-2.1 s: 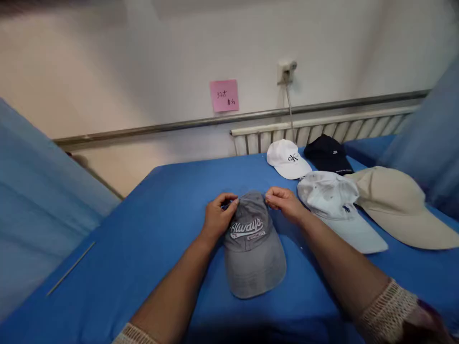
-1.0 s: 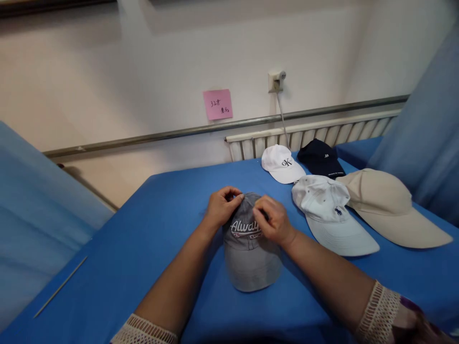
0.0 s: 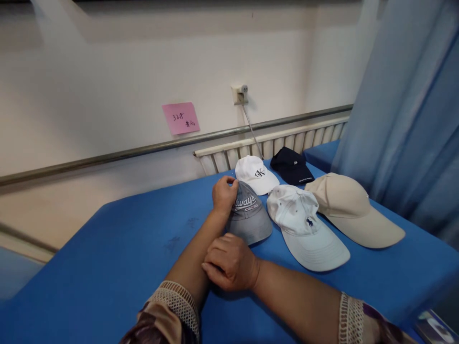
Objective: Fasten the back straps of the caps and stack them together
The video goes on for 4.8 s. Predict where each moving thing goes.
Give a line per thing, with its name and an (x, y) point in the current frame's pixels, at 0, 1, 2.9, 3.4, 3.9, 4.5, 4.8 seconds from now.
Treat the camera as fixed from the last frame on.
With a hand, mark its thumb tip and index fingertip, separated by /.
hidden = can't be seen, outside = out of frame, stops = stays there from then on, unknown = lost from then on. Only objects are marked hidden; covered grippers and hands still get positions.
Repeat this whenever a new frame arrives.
gray "Always" cap: (249, 212) (243, 219) (243, 219) (243, 219) (243, 219) (241, 217) (232, 213)
left hand: (236, 181)/(235, 182) (223, 257)/(227, 259) (181, 209)/(142, 189) (186, 208)/(150, 189) (194, 209)/(167, 190) (221, 249)/(220, 236) (208, 233)/(208, 229)

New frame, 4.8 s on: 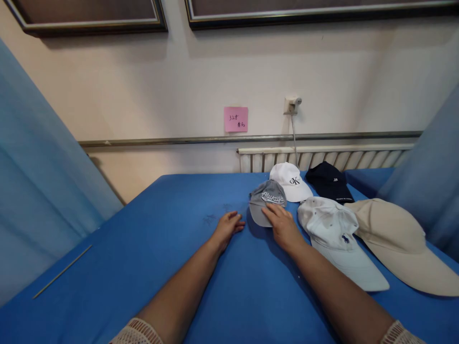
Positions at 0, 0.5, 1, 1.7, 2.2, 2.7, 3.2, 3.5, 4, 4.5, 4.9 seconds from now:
gray "Always" cap: (268, 203) (247, 215) (261, 220) (267, 225) (266, 227) (265, 227) (265, 227) (264, 227) (264, 228) (264, 225) (266, 224)
left hand: (241, 214)/(240, 212) (220, 205)/(219, 200) (251, 217)/(254, 210) (257, 229)/(261, 221) (257, 230)/(264, 227) (258, 231)/(257, 232) (250, 218)/(253, 219) (252, 225)/(258, 222) (251, 226)/(255, 224) (236, 215)/(239, 216) (253, 227)/(259, 223)
right hand: (276, 223)/(262, 210) (281, 226)/(266, 213) (260, 222)/(263, 209) (268, 216)/(265, 217) (266, 217)/(264, 219) (265, 219)/(262, 221) (265, 219)/(263, 219) (264, 220)/(262, 221) (263, 221)/(261, 220) (255, 228)/(254, 227) (257, 228)/(256, 220)

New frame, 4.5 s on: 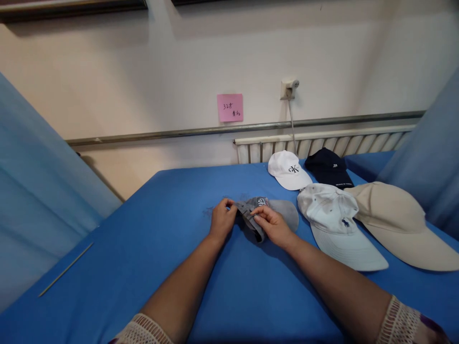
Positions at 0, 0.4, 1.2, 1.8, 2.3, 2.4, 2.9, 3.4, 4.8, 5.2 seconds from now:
gray "Always" cap: (263, 214) (264, 212) (253, 218) (246, 204) (205, 212) (200, 213) (192, 213) stops
pale blue polo-logo cap: (337, 224) (337, 224) (337, 224) (337, 224) (337, 224) (341, 221) (331, 218) (290, 214) stops
left hand: (234, 206)/(237, 207) (251, 216)/(257, 213) (232, 209)/(231, 205) (246, 213)/(247, 224) unknown
right hand: (253, 217)/(253, 216) (256, 217)/(255, 209) (275, 205)/(278, 200) (271, 205)/(275, 199) (275, 206)/(272, 200) (291, 198)/(290, 189) (298, 203)/(291, 193) (272, 222)/(259, 215) (273, 218)/(265, 211) (275, 217)/(269, 212)

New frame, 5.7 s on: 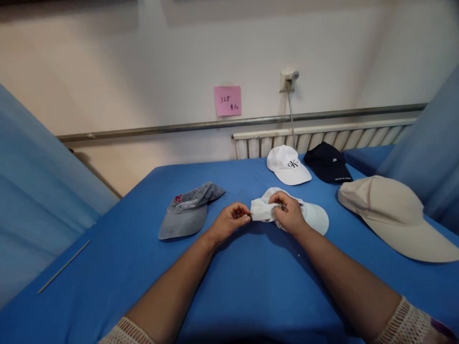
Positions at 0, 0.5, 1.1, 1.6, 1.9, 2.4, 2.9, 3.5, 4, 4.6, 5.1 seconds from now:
pale blue polo-logo cap: (291, 208) (296, 214) (297, 214) (277, 219) (282, 218) (249, 222) (246, 233) (227, 179) (187, 205) (183, 199) (182, 205)
left hand: (253, 220)/(249, 215) (254, 217)/(248, 207) (253, 217)/(248, 205) (224, 207)/(225, 193) (250, 221)/(250, 208) unknown
right hand: (277, 209)/(270, 203) (255, 224)/(251, 220) (255, 220)/(254, 216) (273, 199)/(273, 189) (293, 195)/(301, 199) (263, 209)/(262, 211) (266, 206)/(262, 197) (274, 195)/(268, 194) (283, 195)/(287, 192) (292, 179)/(301, 174) (307, 179)/(312, 179)

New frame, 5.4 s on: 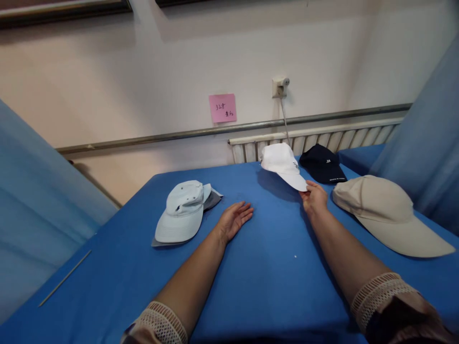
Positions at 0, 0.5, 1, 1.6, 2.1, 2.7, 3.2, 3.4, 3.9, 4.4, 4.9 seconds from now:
white CK cap: (283, 165) (268, 205) (275, 202) (275, 202) (276, 202) (271, 207) (263, 190) (272, 175) (192, 178) (185, 201) (185, 201)
left hand: (244, 203)/(245, 203) (247, 209)/(245, 204) (255, 225)/(261, 217) (251, 218)/(252, 213) (252, 218)/(253, 217) (241, 214)/(243, 205) (222, 201)/(220, 197) (247, 207)/(246, 207) (180, 202)/(177, 199) (165, 220)/(148, 212) (273, 237)/(278, 234)
right hand: (306, 187)/(309, 182) (293, 192)/(293, 183) (258, 229)/(253, 207) (259, 230)/(251, 208) (255, 227)/(253, 218) (294, 190)/(297, 187) (294, 191)/(293, 189) (279, 197)/(282, 192) (261, 212)/(261, 212) unknown

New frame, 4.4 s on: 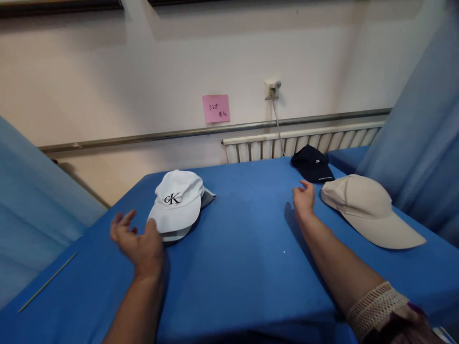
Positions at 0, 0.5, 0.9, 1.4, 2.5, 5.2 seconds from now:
beige long-brim cap: (369, 209) (375, 209) (268, 205) (254, 194) (255, 195) (262, 169)
left hand: (154, 220)/(137, 212) (263, 235)/(268, 232) (242, 206)/(246, 204) (236, 210)/(232, 203) (248, 219)/(248, 216) (232, 205)/(228, 200)

